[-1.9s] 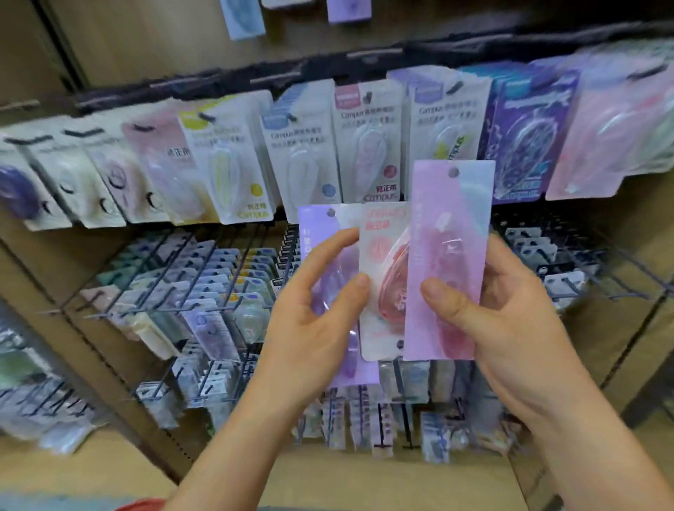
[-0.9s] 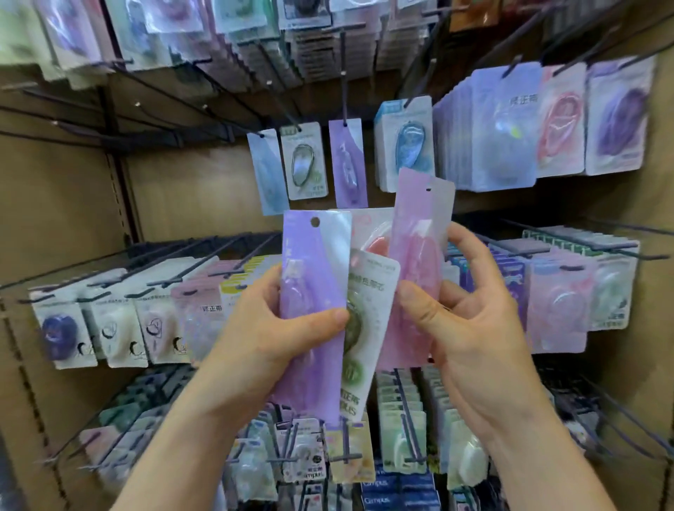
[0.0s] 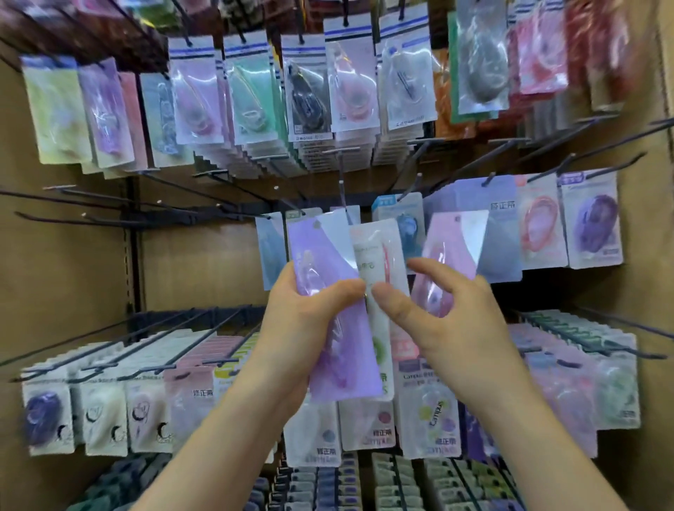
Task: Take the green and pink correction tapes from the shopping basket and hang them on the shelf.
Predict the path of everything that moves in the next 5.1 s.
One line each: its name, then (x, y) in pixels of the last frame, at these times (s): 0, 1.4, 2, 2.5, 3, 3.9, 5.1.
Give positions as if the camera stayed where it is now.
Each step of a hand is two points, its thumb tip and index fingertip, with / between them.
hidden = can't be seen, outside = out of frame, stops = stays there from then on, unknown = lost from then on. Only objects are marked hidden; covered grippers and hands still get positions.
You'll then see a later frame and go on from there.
slim purple correction tape pack: (332, 306) (337, 247) (334, 247) (348, 242) stops
green Campus correction tape pack: (375, 321) (390, 308) (389, 289) (386, 289) (381, 255) (382, 237) (523, 332)
pink Campus correction tape pack: (392, 279) (402, 224) (395, 216) (392, 216) (410, 200) (452, 215) (655, 210)
slim pink correction tape pack: (449, 263) hidden hidden hidden hidden (441, 294) (527, 244)
left hand: (366, 290)/(356, 264) (358, 206)/(341, 220) (341, 258)/(326, 220) (351, 253)/(334, 237) (377, 284)/(370, 245) (380, 248)/(400, 230) (518, 248)/(535, 278)
right hand: (374, 282)/(389, 263) (373, 284)/(376, 266) (372, 263)/(389, 236) (371, 277)/(383, 243) (375, 249)/(382, 224) (451, 232)/(442, 216) (646, 215)/(637, 190)

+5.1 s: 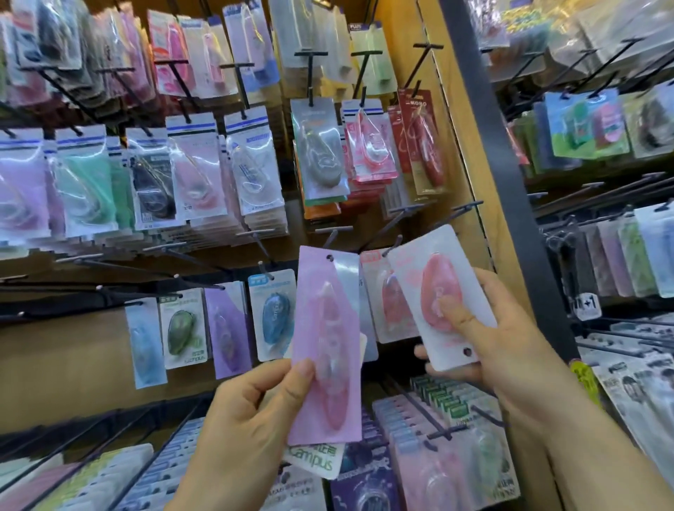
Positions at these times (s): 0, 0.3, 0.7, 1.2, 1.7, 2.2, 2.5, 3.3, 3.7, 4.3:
green Campus correction tape pack: (318, 455) (356, 334) (377, 401) (313, 430) (300, 425) (303, 441) (292, 428) (264, 395) (185, 412) (80, 409)
pink Campus correction tape pack: (441, 297) (412, 374) (425, 358) (416, 287) (398, 290) stops
slim pink correction tape pack: (327, 345) (317, 261) (349, 299) (320, 335) (314, 332) (311, 338) (333, 361) (231, 387) (98, 402) outside
left hand: (315, 352)/(340, 381) (318, 312)/(347, 323) (338, 337)/(369, 329) (306, 354)/(321, 363) (298, 351)/(312, 356) (294, 360)/(318, 366) (316, 369)/(343, 377) (244, 435)/(234, 395) (103, 427)/(89, 410) outside
right hand: (437, 302)/(435, 275) (420, 413)/(395, 359) (413, 312)/(408, 295) (410, 249)/(406, 237) (379, 284)/(397, 256) (395, 285)/(416, 252) (328, 386)/(309, 350) (228, 392)/(225, 449) (168, 422)/(142, 404) (74, 417)/(78, 371)

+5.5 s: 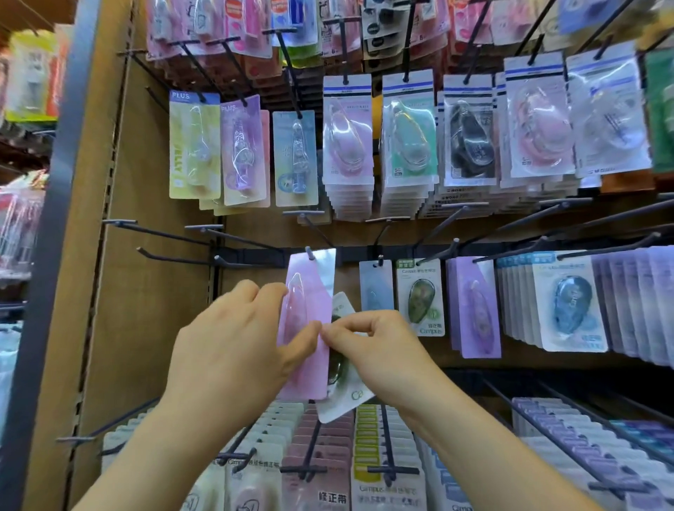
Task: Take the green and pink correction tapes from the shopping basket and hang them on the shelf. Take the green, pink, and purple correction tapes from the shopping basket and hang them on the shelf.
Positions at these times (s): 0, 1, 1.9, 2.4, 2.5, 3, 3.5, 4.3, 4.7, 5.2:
green Campus correction tape pack: (341, 363) (419, 328) (450, 316) (456, 299) (458, 302) (454, 307) (427, 296) (437, 300) (437, 300) hidden
slim pink correction tape pack: (306, 323) (337, 302) (338, 295) (339, 291) (339, 291) (339, 291) (339, 291) (339, 291) (339, 291) hidden
left hand: (324, 319)/(294, 293) (340, 316)/(324, 291) (453, 266)/(452, 272) (459, 227)/(458, 232) (456, 225)/(457, 233) (458, 312)/(443, 272) (424, 310)/(415, 287) (412, 330)/(413, 332) outside unknown
right hand: (319, 323)/(310, 344) (411, 334)/(415, 321) (450, 335)/(440, 325) (461, 298)/(448, 299) (467, 294)/(453, 302) (459, 293)/(447, 323) (494, 381)/(493, 394) (513, 401)/(497, 396) outside unknown

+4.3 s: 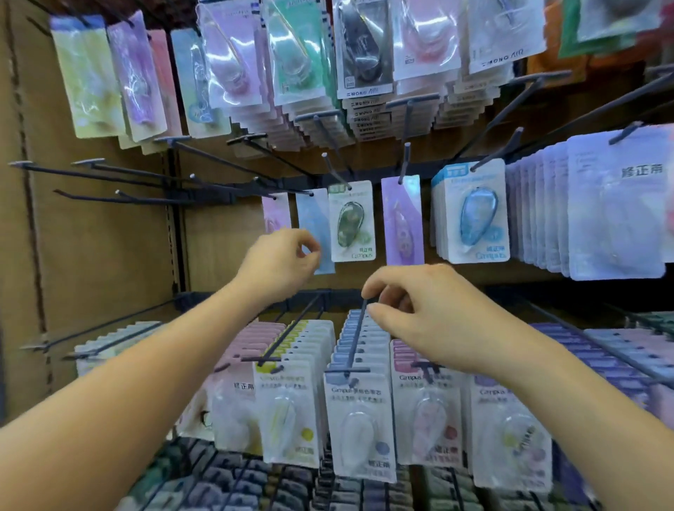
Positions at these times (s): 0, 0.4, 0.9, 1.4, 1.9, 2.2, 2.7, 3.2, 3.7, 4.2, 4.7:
left hand: (319, 251)/(322, 254) (151, 470)/(174, 478) unknown
right hand: (364, 302)/(356, 300) outside/(164, 506) outside outside outside outside outside outside outside outside outside

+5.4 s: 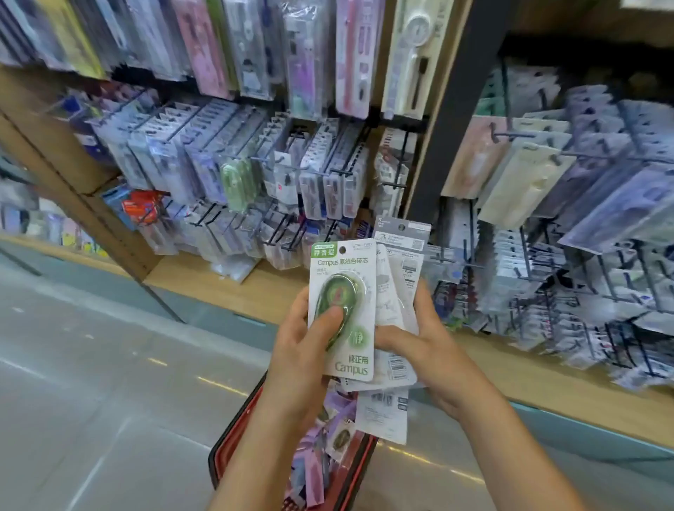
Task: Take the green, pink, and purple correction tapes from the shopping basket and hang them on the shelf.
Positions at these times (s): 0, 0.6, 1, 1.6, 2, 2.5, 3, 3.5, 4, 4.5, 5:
green Campus correction tape pack: (342, 309) outside hidden hidden hidden hidden hidden hidden hidden hidden hidden
wide lavender correction tape pack: (390, 316) outside hidden hidden hidden hidden hidden hidden hidden hidden hidden
slim purple correction tape pack: (403, 255) outside hidden hidden hidden hidden hidden hidden hidden hidden hidden
white-backed correction tape pack with barcode: (383, 409) outside hidden hidden hidden hidden hidden hidden hidden hidden hidden
left hand: (345, 313)/(349, 283) outside unknown
right hand: (363, 338)/(383, 262) outside unknown

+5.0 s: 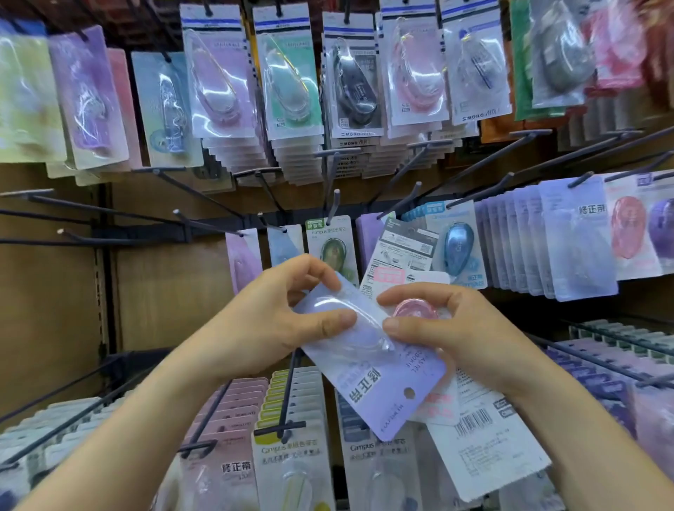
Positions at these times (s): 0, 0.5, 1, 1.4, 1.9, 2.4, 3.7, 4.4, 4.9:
wide lavender correction tape pack: (368, 354) (289, 288) (323, 304) (381, 308) (397, 346) (302, 315) (385, 340) (384, 323) (346, 298)
pink Campus correction tape pack: (423, 337) (436, 346) (405, 363) (426, 340) (427, 393) (434, 367) (455, 272) (469, 302) (446, 301)
slim purple correction tape pack: (395, 263) (415, 270) (390, 258) (447, 267) (449, 285) (395, 326) (404, 255) (387, 258) (389, 240)
white-backed correction tape pack with barcode: (482, 432) (512, 453) (472, 482) (444, 445) (448, 452) (477, 459) (491, 320) (515, 353) (481, 373)
left hand: (365, 313)/(348, 286) (261, 259)/(275, 256) (367, 321)/(341, 273) (363, 326)/(372, 308) (388, 370)/(382, 348) (301, 319)/(293, 284) (386, 280)/(383, 312) (377, 289)/(372, 301) (344, 283)/(347, 270)
right hand: (381, 332)/(375, 309) (423, 309)/(405, 289) (383, 319)/(415, 226) (448, 263)/(413, 298) (429, 303)/(419, 329) (436, 282)/(443, 343) (412, 210)/(423, 246) (441, 262)/(441, 280) (433, 247)/(426, 248)

